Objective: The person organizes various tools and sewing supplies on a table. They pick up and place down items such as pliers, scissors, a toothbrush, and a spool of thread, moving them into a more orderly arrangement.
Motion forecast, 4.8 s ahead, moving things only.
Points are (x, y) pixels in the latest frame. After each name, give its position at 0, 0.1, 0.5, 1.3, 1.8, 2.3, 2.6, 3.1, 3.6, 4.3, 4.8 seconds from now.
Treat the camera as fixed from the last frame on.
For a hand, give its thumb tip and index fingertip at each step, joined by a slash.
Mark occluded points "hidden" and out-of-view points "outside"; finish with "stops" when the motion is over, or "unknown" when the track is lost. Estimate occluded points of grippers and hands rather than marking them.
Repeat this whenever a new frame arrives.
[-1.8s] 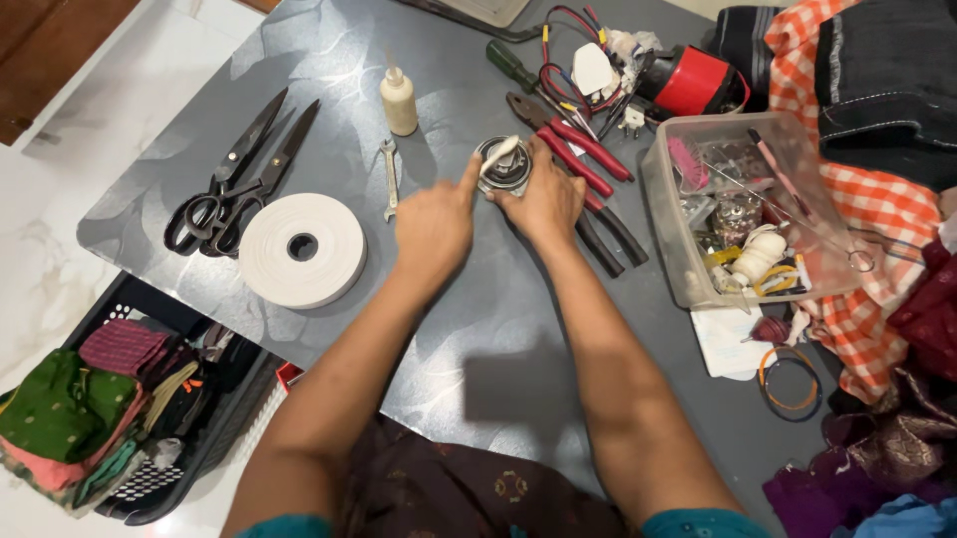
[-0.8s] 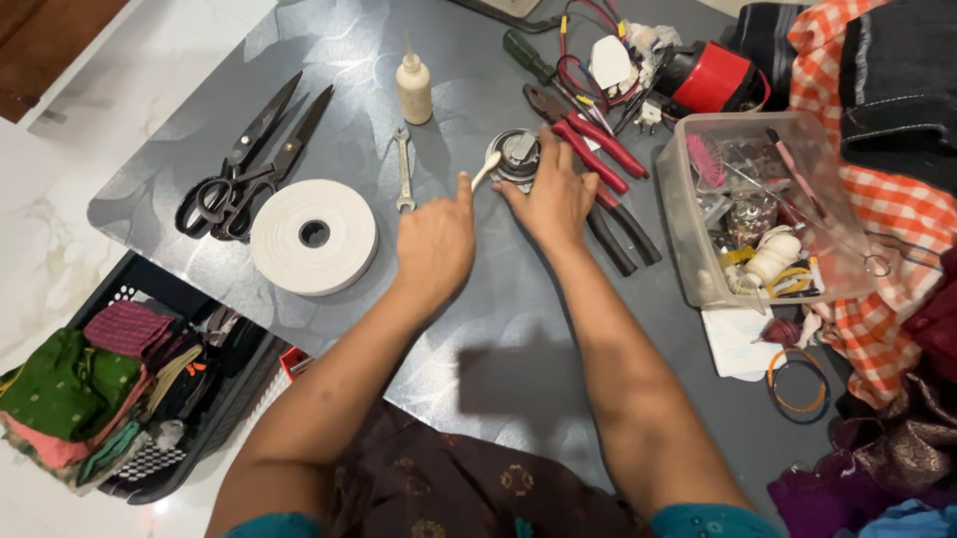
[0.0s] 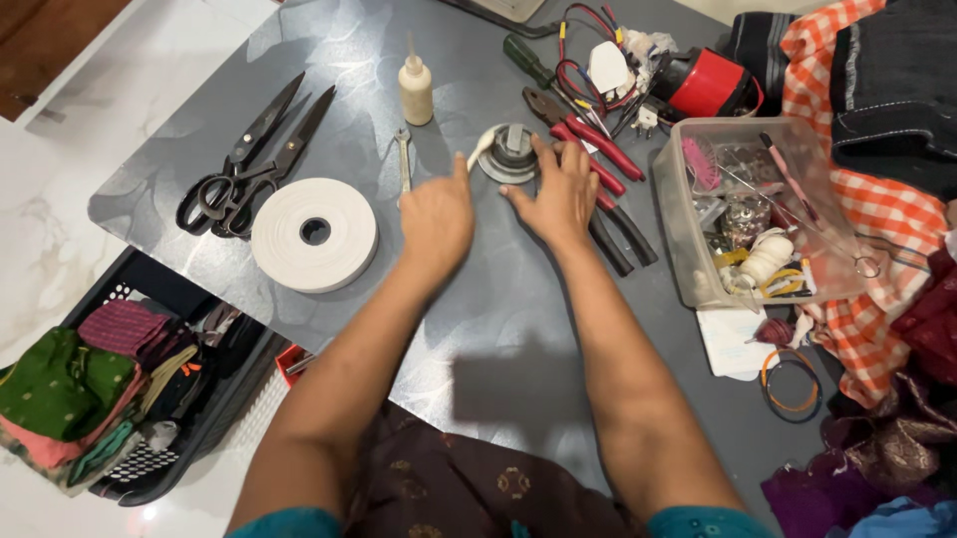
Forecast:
red and white toothbrush: (461, 175) (458, 168) (465, 203) (460, 178) (462, 171) (448, 195) (463, 179) (440, 195) (492, 201) (478, 196) (488, 178)
round silver metal machine part: (510, 152) (506, 150) (505, 154) (511, 155) (504, 167) (501, 173) (500, 171) (525, 153) (537, 162) (540, 163) (545, 166)
left hand: (455, 188)/(456, 154) (454, 172)/(456, 139) (454, 222)/(459, 183) (457, 186)/(461, 158) (459, 171)/(465, 144) (442, 208)/(445, 174) (458, 189)/(461, 155) (439, 220)/(438, 188) (492, 213)/(507, 172) (480, 208)/(479, 169) (489, 211)/(495, 167)
right hand: (503, 192)/(534, 140) (508, 190)/(531, 142) (516, 187)/(523, 130) (506, 182)/(524, 135) (507, 193)/(523, 131) (485, 197)/(502, 147) (493, 194)/(510, 145) (550, 144)/(533, 132) (581, 143)/(528, 136) (582, 145)/(539, 131) (595, 146)/(542, 134)

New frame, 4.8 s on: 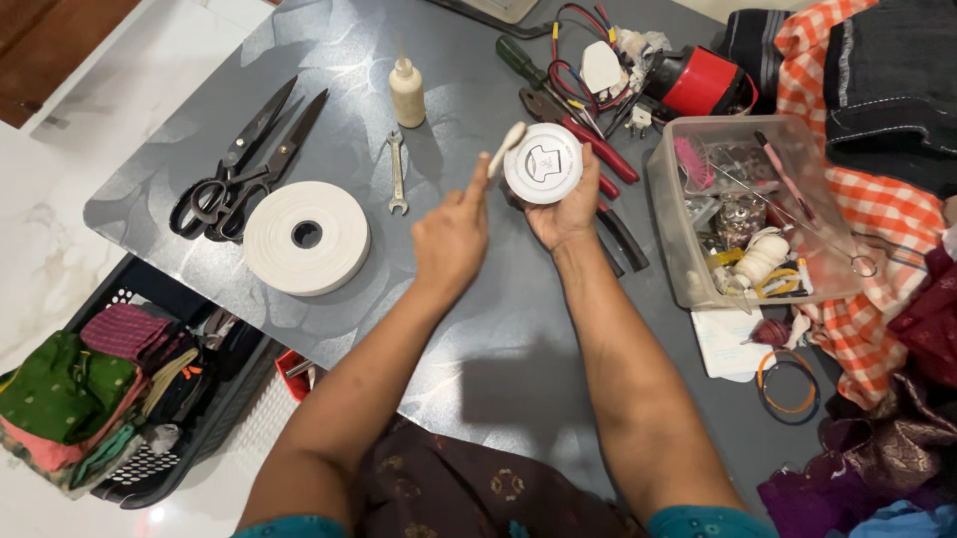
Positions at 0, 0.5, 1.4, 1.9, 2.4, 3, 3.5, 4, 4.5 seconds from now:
red and white toothbrush: (486, 176) (507, 213) (590, 211) (524, 198) (511, 200) (463, 180) (518, 236) (518, 228) (495, 194)
left hand: (486, 209)/(492, 165) (496, 222)/(507, 185) (577, 245)/(585, 209) (508, 224)/(534, 173) (496, 220)/(524, 172) (465, 212)/(473, 164) (499, 259)/(524, 208) (502, 250)/(532, 205) (499, 226)/(511, 179)
right hand: (593, 145)/(539, 132) (595, 148)/(543, 130) (575, 145)/(537, 131) (589, 151)/(552, 122) (585, 150)/(554, 124) (598, 145)/(560, 116) (600, 145)/(566, 119) (585, 150)/(557, 127) (585, 153)/(556, 131)

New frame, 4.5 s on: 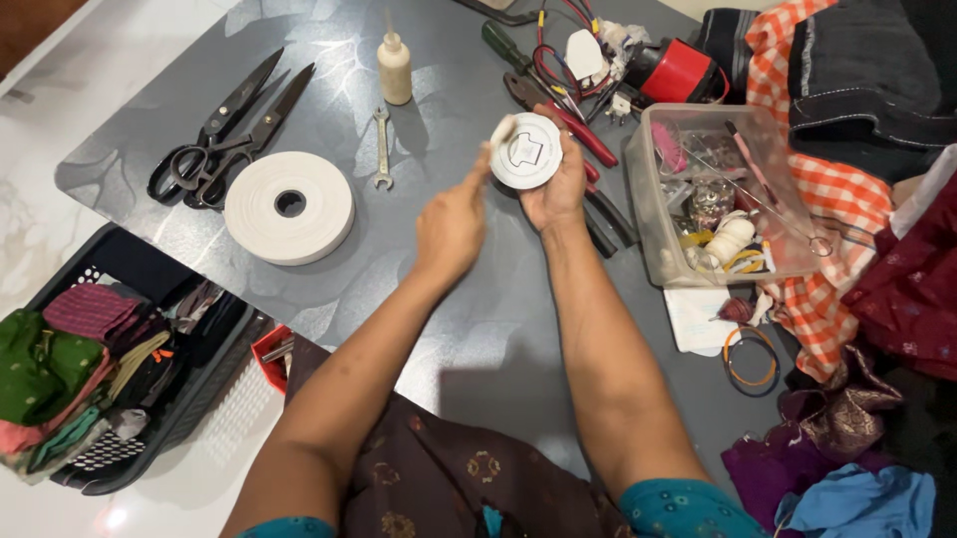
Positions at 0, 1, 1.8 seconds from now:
red and white toothbrush: (478, 167) (437, 195) (432, 199)
round silver metal machine part: (525, 151) (523, 159) (326, 122)
left hand: (481, 197)/(495, 150) (430, 213)/(445, 172) (321, 94)/(318, 84)
right hand: (566, 130)/(538, 108) (542, 134)/(522, 114) (496, 153)/(529, 116)

